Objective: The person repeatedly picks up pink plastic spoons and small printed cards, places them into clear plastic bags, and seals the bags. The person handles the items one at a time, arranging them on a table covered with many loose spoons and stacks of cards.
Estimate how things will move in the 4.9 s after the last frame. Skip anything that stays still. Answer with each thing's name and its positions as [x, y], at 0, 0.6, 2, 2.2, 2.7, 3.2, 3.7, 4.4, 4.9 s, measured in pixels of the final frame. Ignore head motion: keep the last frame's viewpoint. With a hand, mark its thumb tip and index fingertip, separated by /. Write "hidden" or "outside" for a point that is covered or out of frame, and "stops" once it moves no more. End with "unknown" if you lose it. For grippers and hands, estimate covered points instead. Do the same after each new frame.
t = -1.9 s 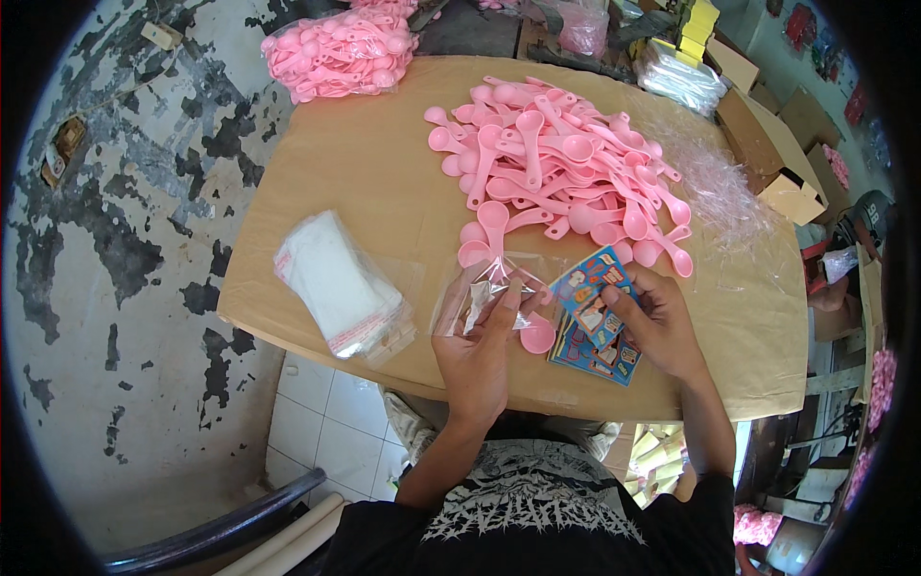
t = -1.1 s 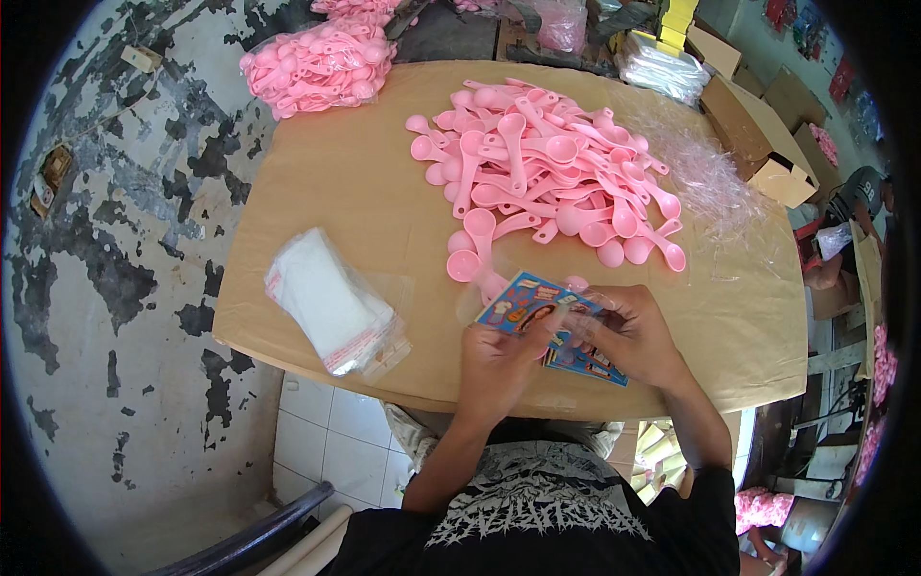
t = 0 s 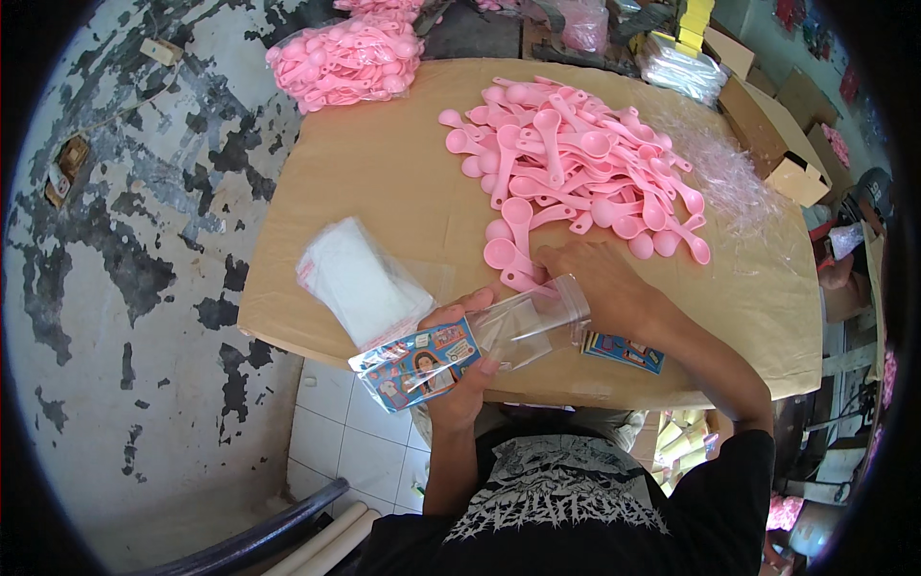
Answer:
clear plastic bag: [475, 343] [459, 325] [547, 308] [530, 313] [539, 328] [548, 352] [512, 299] [568, 301] [570, 336]
blue printed card with yellow back: [419, 363] [413, 340] hidden [534, 357] [538, 374] [533, 400] [516, 342] [558, 341] [565, 349]
pink plastic spoon: [538, 287] [578, 251] hidden [540, 298] [559, 331] [561, 362] [531, 304] [590, 294] [598, 304]
left hand: [494, 366]/[450, 301] [463, 334]/[429, 280] [598, 355]/[533, 262] [545, 335]/[550, 292] [511, 301]/[522, 267] [535, 327]/[544, 294] [460, 260]/[486, 249] [545, 254]/[570, 240] [544, 308]/[570, 300]
right hand: [553, 304]/[552, 276] [583, 219]/[580, 218] [555, 274]/[542, 231] [541, 250]/[527, 200] [545, 281]/[536, 252] [554, 306]/[570, 283] [782, 201]/[789, 174] [587, 298]/[574, 283] [619, 320]/[599, 310]

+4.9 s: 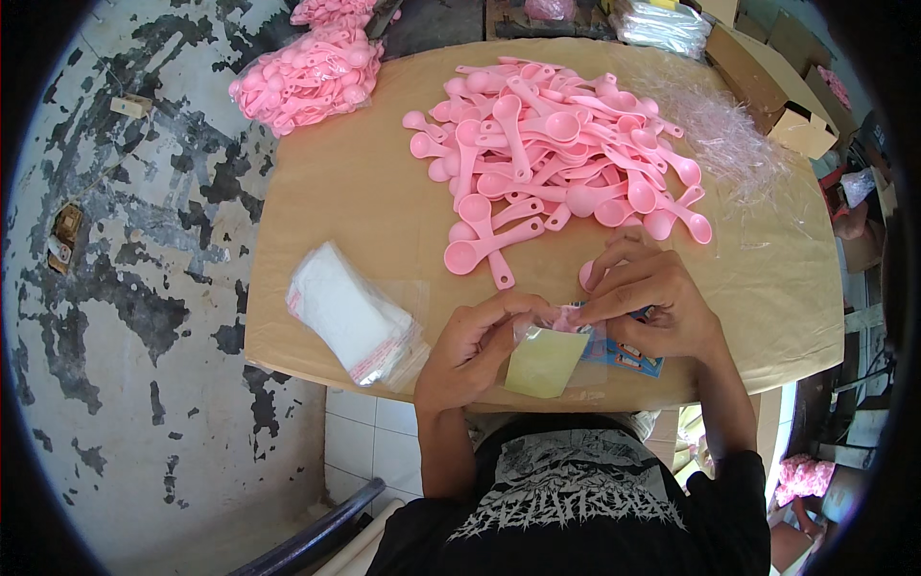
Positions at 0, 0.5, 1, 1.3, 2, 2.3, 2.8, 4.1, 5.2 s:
pink plastic spoon: [563, 323] [563, 321] [564, 321] [569, 298] hidden hidden hidden hidden hidden
clear plastic bag: hidden hidden hidden hidden hidden [350, 305] [358, 301] [452, 296] [455, 299]
blue printed card with yellow back: [630, 353] [630, 353] [630, 353] [630, 353] [630, 353] [630, 353] [630, 353] [629, 328] [581, 283]
left hand: [518, 320]/[547, 307] [513, 323]/[548, 324] [530, 327]/[518, 332] [554, 340]/[535, 281] [385, 350]/[359, 321] [383, 347]/[357, 318] [378, 346]/[343, 313] [507, 296]/[521, 272] [501, 297]/[491, 270]
right hand: [604, 324]/[576, 318] [604, 341]/[576, 340] [610, 327]/[588, 317] [584, 324]/[578, 265] [517, 314]/[514, 284] [411, 289]/[416, 272] [407, 295]/[408, 277] [648, 328]/[650, 293] [602, 289]/[597, 285]

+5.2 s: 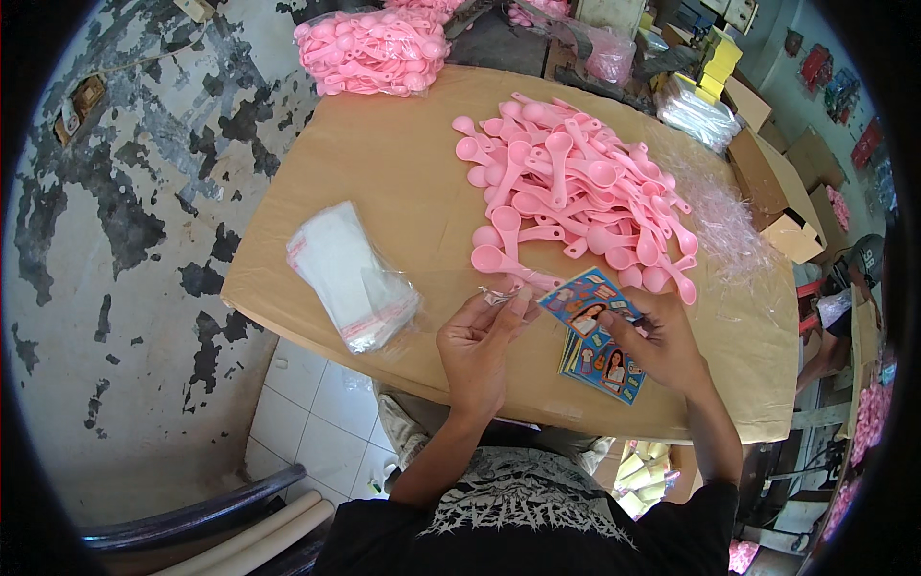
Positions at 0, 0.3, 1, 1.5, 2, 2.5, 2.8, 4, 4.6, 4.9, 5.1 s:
clear plastic bag: [482, 288] [499, 282] [548, 303] [588, 358] [549, 335] [570, 353] [571, 364] [491, 358] [421, 330] [457, 310] [517, 308]
blue printed card with yellow back: [590, 305] [573, 325] [554, 325] [527, 361] [493, 338] [510, 369] [507, 386] [439, 355] [368, 332] [397, 318] [462, 312]
pink plastic spoon: [515, 271] [515, 271] [515, 271] [515, 271] [515, 271] [515, 271] [515, 271] [515, 271] [550, 254] [557, 308] [555, 320]
left hand: [515, 301]/[508, 276] [543, 315]/[540, 290] [564, 322]/[563, 275] [587, 379]/[579, 309] [542, 367]/[514, 307] [559, 372]/[543, 352] [530, 382]/[540, 378] [471, 400]/[452, 334] [388, 347]/[349, 287] [403, 353]/[379, 271] [445, 332]/[450, 254]
right hand: [605, 315]/[598, 313] [588, 336]/[579, 328] [575, 342]/[567, 318] [575, 353]/[584, 350] [576, 355]/[578, 322] [581, 361]/[579, 348] [576, 371]/[578, 361] [590, 379]/[554, 354] [576, 272]/[570, 258] [598, 309]/[586, 302] [578, 331]/[564, 314]

